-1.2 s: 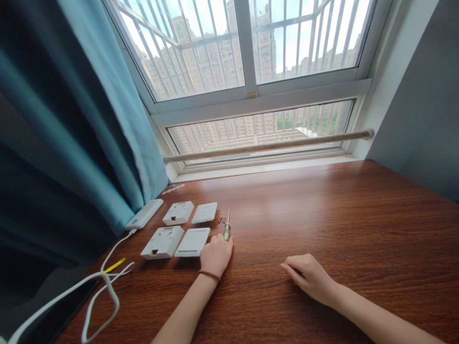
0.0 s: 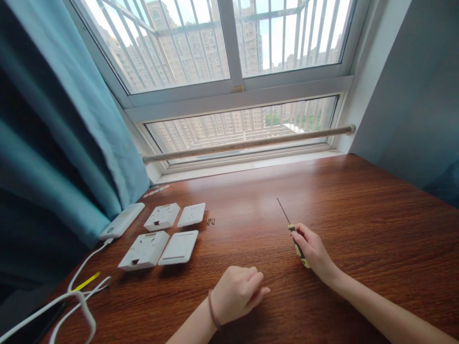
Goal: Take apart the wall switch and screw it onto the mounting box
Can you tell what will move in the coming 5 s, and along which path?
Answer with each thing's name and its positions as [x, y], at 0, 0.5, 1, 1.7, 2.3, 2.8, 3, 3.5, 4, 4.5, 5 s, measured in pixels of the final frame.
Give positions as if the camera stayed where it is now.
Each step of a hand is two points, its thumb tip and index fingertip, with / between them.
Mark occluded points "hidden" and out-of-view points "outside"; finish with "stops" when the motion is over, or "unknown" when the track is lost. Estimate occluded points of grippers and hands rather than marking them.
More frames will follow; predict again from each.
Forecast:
green and yellow screwdriver: [295, 236] [335, 216] [335, 218] [336, 218] [335, 217] [339, 224] stops
dark grey switch body: [179, 249] [179, 249] [179, 249] [179, 249] [179, 249] [183, 246] [184, 245] [226, 246] [260, 268] [277, 246] [275, 248]
white square switch frame: [179, 247] [179, 247] [179, 247] [179, 247] [179, 247] [184, 244] [185, 243] [226, 245] [260, 266] [277, 244] [275, 246]
white switch rocker: [185, 246] [185, 246] [185, 246] [185, 246] [188, 244] [189, 242] [190, 241] [231, 245] [263, 272] [283, 242] [281, 244]
white switch rocker: [173, 247] [173, 247] [173, 247] [173, 247] hidden hidden hidden [222, 242] [256, 263] [270, 243] [268, 246]
left hand: [265, 290]/[258, 288] [259, 280]/[251, 287] [258, 279]/[250, 286] [259, 280]/[250, 287] [205, 236]/[201, 233] [198, 243]/[177, 237] [197, 245]/[179, 240] [233, 252]/[223, 234] [267, 286]/[257, 249] [255, 239]/[255, 235] [261, 242]/[258, 232]
right hand: [293, 231]/[295, 241] [333, 218]/[338, 223] [334, 218]/[341, 224] [334, 219]/[341, 223] [330, 216]/[339, 215] [310, 224]/[312, 226] [312, 223]/[313, 226] [283, 252]/[280, 252] [276, 269]/[272, 266] [286, 228]/[281, 230] [284, 231]/[282, 230]

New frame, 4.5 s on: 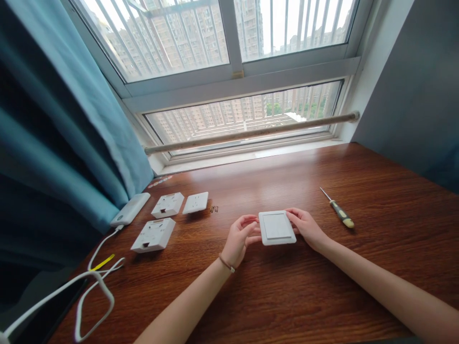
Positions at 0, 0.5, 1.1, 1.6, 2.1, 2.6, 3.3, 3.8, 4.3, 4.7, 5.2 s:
white square switch frame: [277, 227] [275, 229] [272, 228] [273, 229] [273, 230] [275, 227] [276, 227] [277, 226] [295, 205] [297, 206] [297, 208]
left hand: [256, 223]/[257, 220] [262, 227]/[259, 218] [262, 227]/[259, 220] [260, 229]/[260, 220] [262, 229]/[261, 220] [271, 243]/[262, 215] [273, 247]/[262, 214] stops
right hand: [285, 213]/[281, 215] [284, 217]/[282, 216] [281, 226]/[280, 211] [279, 247]/[275, 211] [278, 247]/[277, 210] [279, 240]/[282, 210] [280, 235]/[282, 211] [282, 239]/[281, 210] [298, 218]/[299, 194] [302, 218]/[299, 194] [303, 220]/[297, 197]

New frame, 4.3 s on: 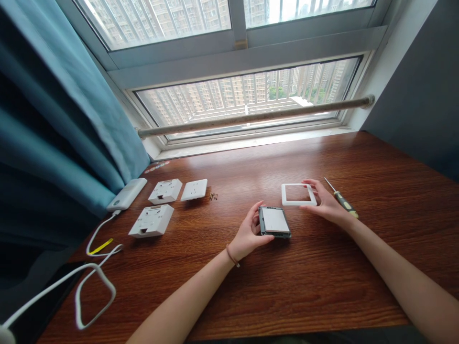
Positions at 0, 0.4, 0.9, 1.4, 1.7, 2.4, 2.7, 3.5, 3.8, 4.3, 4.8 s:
green and yellow screwdriver: [341, 200] [341, 200] [341, 200] [341, 200] [341, 200] [335, 192] [338, 196] [317, 205] [316, 207] [310, 209] [308, 211]
white square switch frame: [298, 195] [299, 197] [299, 198] [298, 194] [307, 187] [313, 184] stops
left hand: [274, 239]/[263, 203] [274, 238]/[265, 205] [273, 238]/[266, 206] [273, 237]/[266, 205] [274, 237]/[264, 204] [271, 236]/[262, 206] [271, 237]/[263, 205] [280, 236]/[272, 204] [285, 232]/[278, 207] [283, 232]/[278, 207] [280, 230]/[274, 203]
right hand: [300, 208]/[303, 184] [304, 209]/[302, 184] [304, 210]/[300, 186] [301, 204]/[295, 206] [312, 196]/[304, 197] [329, 192]/[335, 188] [333, 198]/[342, 200] [321, 201]/[309, 197] [319, 205]/[307, 202] [308, 211]/[304, 207] [306, 211]/[302, 210]

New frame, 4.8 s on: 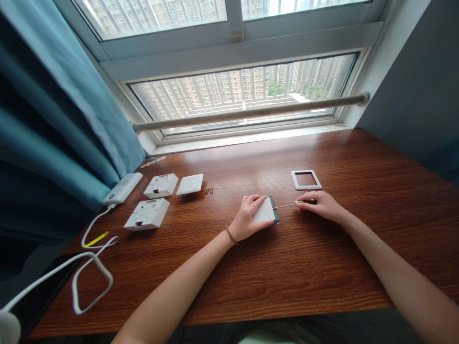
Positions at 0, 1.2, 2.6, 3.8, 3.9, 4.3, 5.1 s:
green and yellow screwdriver: [299, 203] [284, 240] [323, 187] [299, 204] [299, 204] [300, 206] [281, 253]
white switch rocker: [269, 209] [272, 212] [312, 178] stops
white switch rocker: [260, 211] [261, 214] [262, 218] [263, 216] [263, 216] [263, 215] [267, 221]
left hand: [272, 222]/[268, 197] [276, 226]/[275, 204] [271, 234]/[271, 203] [272, 232]/[271, 202] [271, 231]/[271, 202] [270, 229]/[269, 203] [278, 247]/[269, 202]
right hand: [298, 205]/[295, 204] [280, 226]/[274, 222] [322, 184]/[319, 178] [290, 204]/[299, 204] [290, 204]/[300, 206] [289, 205]/[298, 210] [276, 236]/[268, 228]

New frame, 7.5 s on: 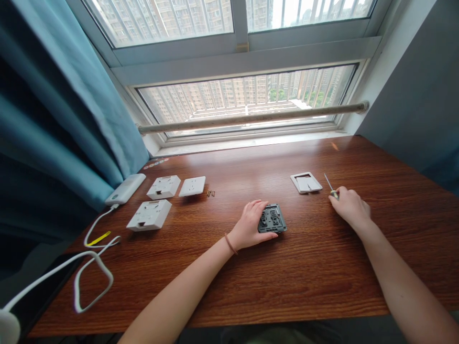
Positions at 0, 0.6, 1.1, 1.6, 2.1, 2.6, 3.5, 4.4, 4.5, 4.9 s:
dark grey switch body: [271, 219] [271, 220] [271, 220] [272, 221] [275, 224] [282, 210] [301, 195] [293, 200] stops
white mounting box: [149, 215] [149, 215] [149, 215] [149, 215] [149, 215] [149, 215] [163, 192] [257, 219] [259, 217] [258, 215]
left hand: [278, 239]/[272, 204] [274, 241]/[271, 202] [272, 245]/[268, 202] [272, 242]/[270, 203] [274, 243]/[269, 201] [236, 204]/[228, 179] [176, 189]/[154, 186] [243, 211]/[262, 209] [249, 223]/[259, 205] [261, 233]/[252, 198]
right hand: [331, 196]/[337, 194] [330, 196]/[336, 194] [329, 195]/[336, 195] [305, 200]/[305, 187] [282, 241]/[274, 206] [286, 225]/[286, 197] [321, 191]/[292, 190] [307, 199]/[284, 200] stops

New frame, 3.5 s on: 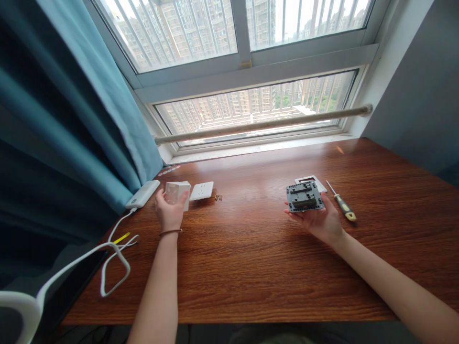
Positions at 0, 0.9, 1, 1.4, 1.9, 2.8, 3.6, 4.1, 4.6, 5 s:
dark grey switch body: [304, 197] [296, 202] [297, 202] [297, 202] [296, 204] [287, 210] [276, 228] [272, 221] stops
white mounting box: [176, 195] [261, 219] [262, 217] [262, 215] [268, 219] [268, 222] [265, 222] [268, 223] stops
left hand: [188, 193]/[169, 190] [248, 212]/[266, 211] [253, 223]/[263, 206] [265, 233]/[256, 200] [270, 241]/[258, 206] [268, 239]/[254, 200] [272, 255]/[265, 208] [269, 245]/[261, 205] [267, 243]/[260, 204] [266, 242]/[259, 205]
right hand: [322, 192]/[295, 192] [310, 200]/[287, 202] [310, 200]/[288, 201] [310, 200]/[288, 201] [306, 204]/[291, 202] [289, 228]/[293, 194] [282, 247]/[280, 207] [284, 240]/[287, 200] [284, 235]/[288, 197] [282, 235]/[285, 198]

